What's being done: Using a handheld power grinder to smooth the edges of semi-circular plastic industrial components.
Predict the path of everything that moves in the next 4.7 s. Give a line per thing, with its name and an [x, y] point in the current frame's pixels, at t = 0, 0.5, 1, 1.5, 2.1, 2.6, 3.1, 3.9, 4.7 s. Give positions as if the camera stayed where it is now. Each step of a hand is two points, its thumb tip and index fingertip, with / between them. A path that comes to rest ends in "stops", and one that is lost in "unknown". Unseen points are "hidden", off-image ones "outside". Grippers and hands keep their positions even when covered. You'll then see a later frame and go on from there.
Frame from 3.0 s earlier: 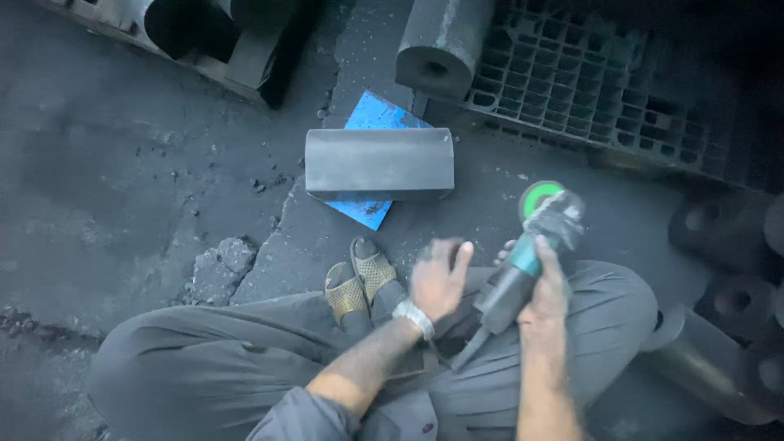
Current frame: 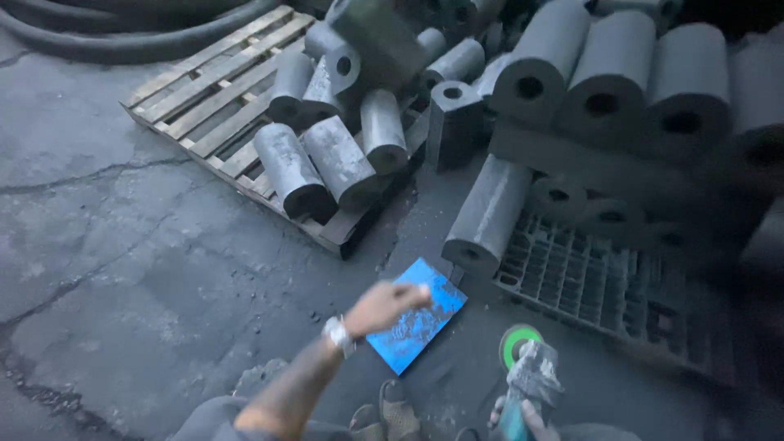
teal angle grinder with green disc: hidden [497, 405] [461, 385] [442, 360] [391, 319] [415, 310] [438, 300] [405, 308] [446, 337]
left hand: [425, 290]/[423, 299] outside outside/[462, 408] [454, 420]/[441, 385] [382, 375]/[386, 355] unknown

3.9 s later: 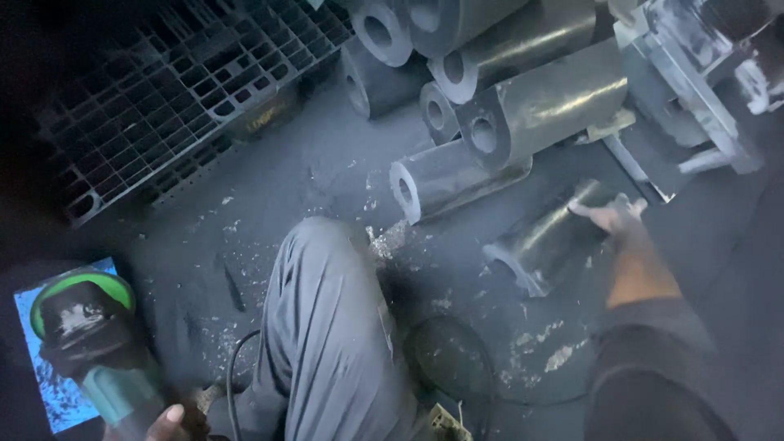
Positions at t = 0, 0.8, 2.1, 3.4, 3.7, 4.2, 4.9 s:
teal angle grinder with green disc: [110, 374] [102, 392] outside outside outside outside outside
dark D-shaped block with bore: [551, 235] [540, 275] [434, 227] [37, 375] [41, 388] [9, 411] [21, 401]
left hand: [153, 422]/[126, 399] [164, 428]/[146, 403] outside outside outside outside outside
right hand: [597, 161]/[656, 164] [617, 254]/[688, 284] [420, 230]/[445, 226] outside/[29, 391] outside/[34, 395] outside/[6, 422] outside/[1, 421]

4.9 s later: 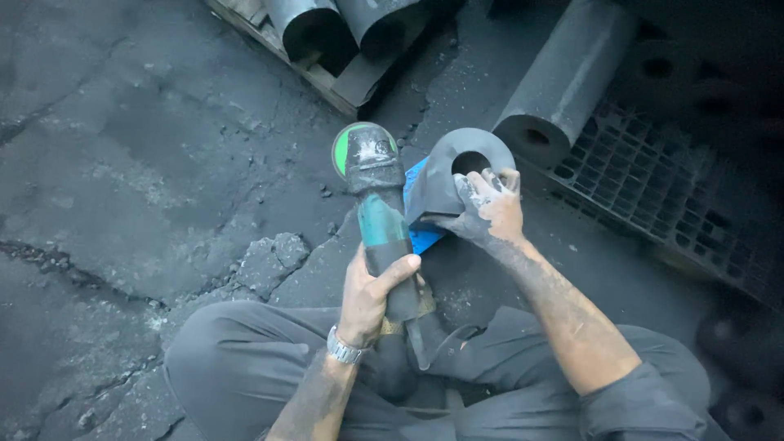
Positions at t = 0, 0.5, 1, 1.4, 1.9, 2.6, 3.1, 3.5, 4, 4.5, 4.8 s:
teal angle grinder with green disc: [380, 214] [491, 264] [523, 277] [516, 269] [503, 260] [512, 259] [507, 256] [492, 243] [501, 250] [497, 245] [457, 226]
left hand: [412, 261]/[403, 245] [504, 324]/[489, 284] [526, 317]/[511, 303] [509, 314]/[504, 299] [494, 296]/[499, 279] [501, 292]/[504, 276] [492, 286]/[501, 272] [477, 280]/[491, 265] [486, 283]/[495, 271] [483, 275]/[492, 261] [458, 266]/[471, 254]
right hand: [431, 220]/[454, 181] [519, 294]/[483, 281] [532, 284]/[517, 271] [524, 275]/[507, 267] [503, 268]/[493, 265] [514, 263]/[503, 257] [504, 256]/[498, 251] [489, 250]/[484, 245] [498, 253]/[490, 249] [495, 245]/[488, 243] [462, 236]/[459, 229]

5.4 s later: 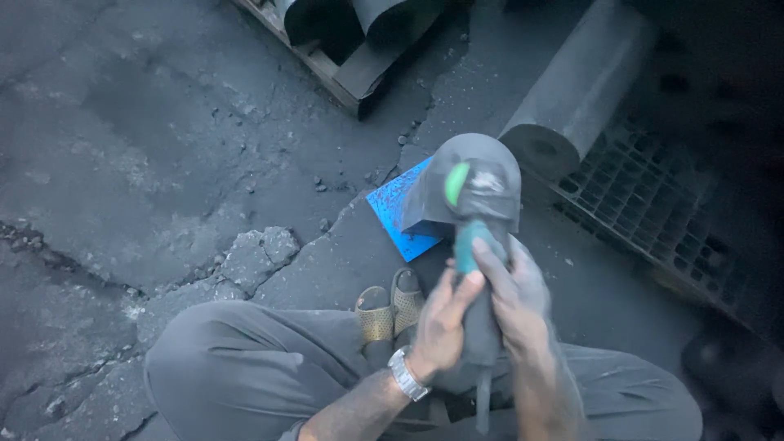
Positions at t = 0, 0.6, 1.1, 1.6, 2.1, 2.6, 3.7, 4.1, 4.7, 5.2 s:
teal angle grinder with green disc: [481, 239] [519, 266] [503, 266] [515, 275] [522, 261] [533, 249] [522, 276] [539, 312] [503, 300] [515, 249]
left hand: [469, 277]/[478, 262] [505, 304]/[505, 283] [487, 310]/[491, 284] [502, 317]/[502, 294] [518, 300]/[512, 277] [525, 286]/[520, 273] [507, 337]/[506, 302] [537, 360]/[522, 335] [498, 342]/[495, 315] [504, 300]/[512, 280]
right hand: [480, 245]/[473, 238] [521, 272]/[508, 264] [500, 276]/[488, 269] [515, 284]/[502, 278] [527, 266]/[511, 259] [537, 252]/[517, 250] [536, 289]/[519, 276] [560, 318]/[523, 307] [510, 299]/[489, 292] [523, 250]/[503, 244]

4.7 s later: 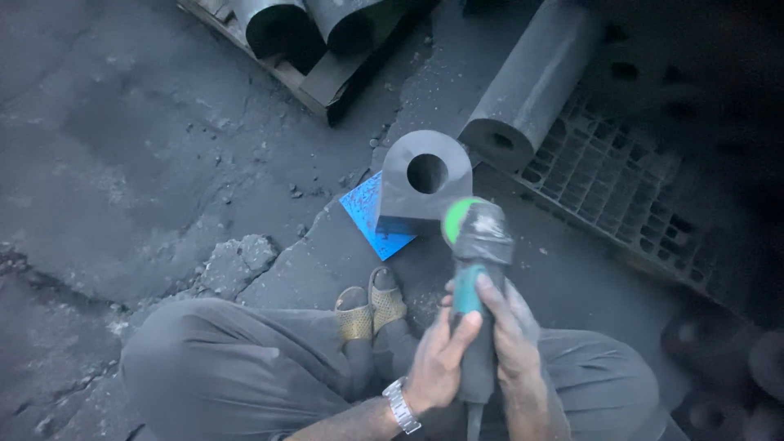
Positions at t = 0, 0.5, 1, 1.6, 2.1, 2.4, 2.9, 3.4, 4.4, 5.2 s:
teal angle grinder with green disc: [478, 279] [486, 230] [489, 226] [500, 234] [489, 210] [455, 190] [471, 181] [485, 190] [452, 193] [450, 210]
left hand: [471, 316]/[473, 295] [480, 280]/[487, 261] [484, 268]/[479, 246] [491, 271]/[490, 250] [480, 250]/[486, 234] [449, 214]/[465, 214] [462, 223]/[474, 208] [478, 216]/[482, 209] [453, 224]/[460, 211] [452, 240]/[452, 217]
right hand: [483, 278]/[466, 274] [492, 230]/[476, 227] [492, 224]/[475, 222] [509, 226]/[487, 228] [496, 201]/[476, 206] [461, 180]/[446, 187] [472, 173]/[456, 183] [484, 174]/[466, 181] [457, 180]/[447, 191] [451, 198]/[444, 203]

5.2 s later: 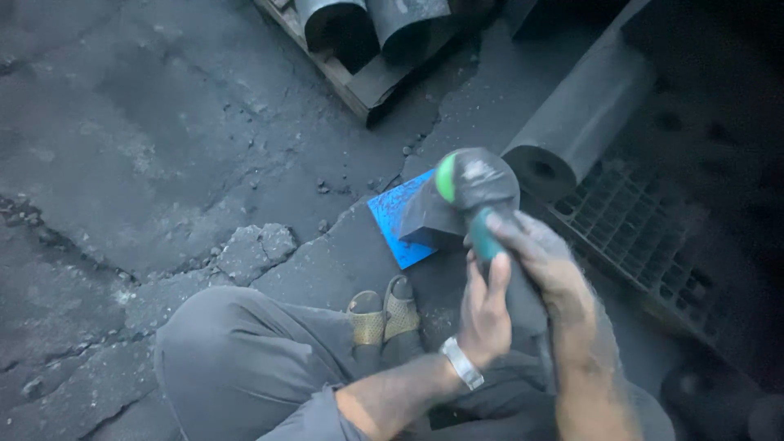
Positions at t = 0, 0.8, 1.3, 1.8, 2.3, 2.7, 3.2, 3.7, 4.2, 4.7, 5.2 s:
teal angle grinder with green disc: [492, 230] [497, 250] [512, 226] [509, 225] [521, 241] [529, 242] [492, 275] [498, 284] [509, 301] [515, 233] [474, 275]
left hand: [497, 262]/[489, 236] [516, 285]/[498, 252] [516, 255]/[510, 241] [512, 251]/[508, 242] [518, 285]/[512, 258] [517, 286]/[513, 269] [492, 310]/[490, 294] [494, 315]/[492, 293] [500, 345]/[498, 310] [505, 263]/[499, 251] [475, 316]/[481, 299]
right hand: [498, 218]/[484, 221] [500, 238]/[489, 237] [526, 217]/[506, 222] [521, 218]/[499, 223] [537, 241]/[512, 238] [541, 246]/[517, 244] [503, 270]/[482, 266] [505, 275]/[485, 273] [516, 299]/[493, 294] [523, 229]/[497, 232] [481, 277]/[464, 270]

